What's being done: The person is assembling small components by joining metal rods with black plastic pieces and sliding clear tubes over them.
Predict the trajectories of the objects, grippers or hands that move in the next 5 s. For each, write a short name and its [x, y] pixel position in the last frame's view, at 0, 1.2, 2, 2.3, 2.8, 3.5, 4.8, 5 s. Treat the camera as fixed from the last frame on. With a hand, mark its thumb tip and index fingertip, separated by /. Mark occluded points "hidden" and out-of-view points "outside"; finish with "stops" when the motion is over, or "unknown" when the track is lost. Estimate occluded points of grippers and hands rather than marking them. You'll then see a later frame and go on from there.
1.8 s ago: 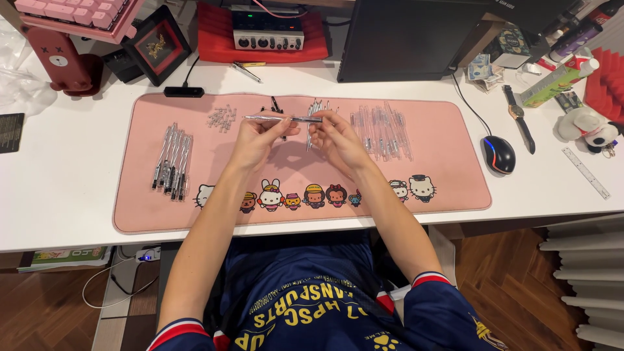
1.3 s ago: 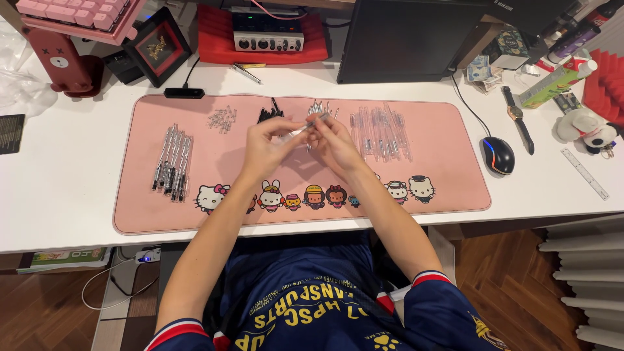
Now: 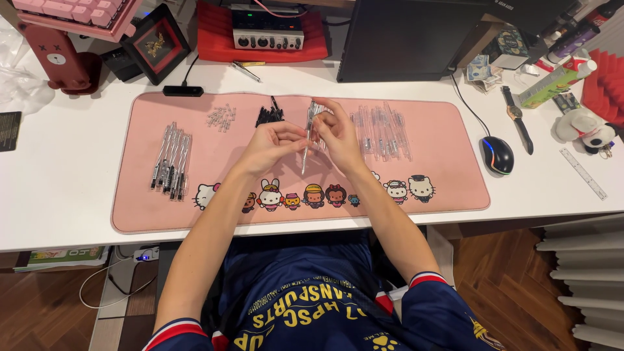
clear pen with black end: [308, 142] [309, 143] [308, 143] [309, 141] [286, 112] [244, 111] hidden hidden
left hand: [307, 145]/[308, 132] [309, 148]/[309, 136] [309, 148]/[309, 136] [309, 145]/[311, 132] [283, 114]/[286, 106] [238, 98]/[243, 97] [158, 146]/[150, 147] [169, 134]/[156, 136]
right hand: [316, 119]/[316, 98] [314, 123]/[317, 98] [314, 123]/[323, 90] [316, 121]/[324, 92] [321, 115]/[323, 112] [296, 150]/[298, 131] [309, 128]/[306, 122] [312, 125]/[308, 121]

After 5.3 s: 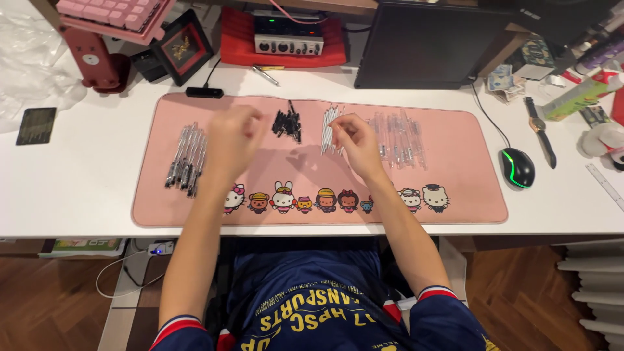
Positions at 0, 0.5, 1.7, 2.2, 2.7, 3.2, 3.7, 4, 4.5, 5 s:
clear empty pen barrel: hidden hidden [418, 145] [418, 93] [326, 116] [294, 111] [237, 88] [193, 82] [199, 83] [200, 82]
left hand: [267, 119]/[265, 119] [304, 147]/[298, 148] [302, 144]/[296, 150] [304, 143]/[299, 147] [320, 129]/[316, 115] [297, 112]/[301, 106] [232, 86]/[245, 85] [189, 85]/[200, 68] [194, 85]/[207, 70] [195, 86]/[208, 71]
right hand: [335, 125]/[332, 123] [376, 105]/[366, 110] [414, 141]/[420, 145] [418, 96]/[420, 89] [328, 116]/[327, 111] [320, 124]/[319, 117] [327, 119]/[325, 118] [321, 122]/[321, 124] [269, 130]/[269, 119] [256, 121]/[252, 112]

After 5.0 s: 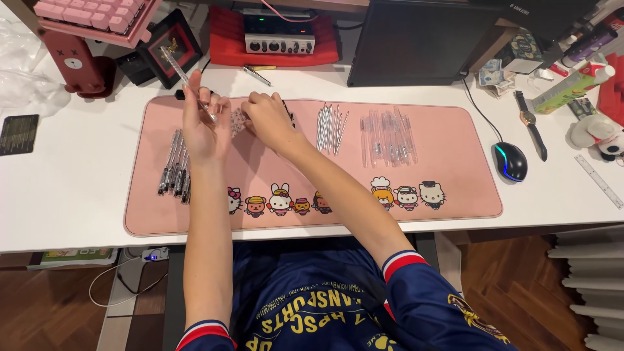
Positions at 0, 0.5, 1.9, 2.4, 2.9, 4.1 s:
clear empty pen barrel: [189, 85] [188, 84] [254, 97] [271, 101] [279, 104] [287, 111]
left hand: [184, 89]/[197, 72] [184, 89]/[196, 72] [248, 94]/[253, 90] [267, 103]/[269, 98] [273, 107]/[276, 100] [284, 112]/[287, 106]
right hand: [248, 122]/[244, 113] [249, 121]/[245, 114] [313, 117]/[312, 114] [331, 111]/[332, 106] [331, 113]/[333, 110] [327, 114]/[327, 111]

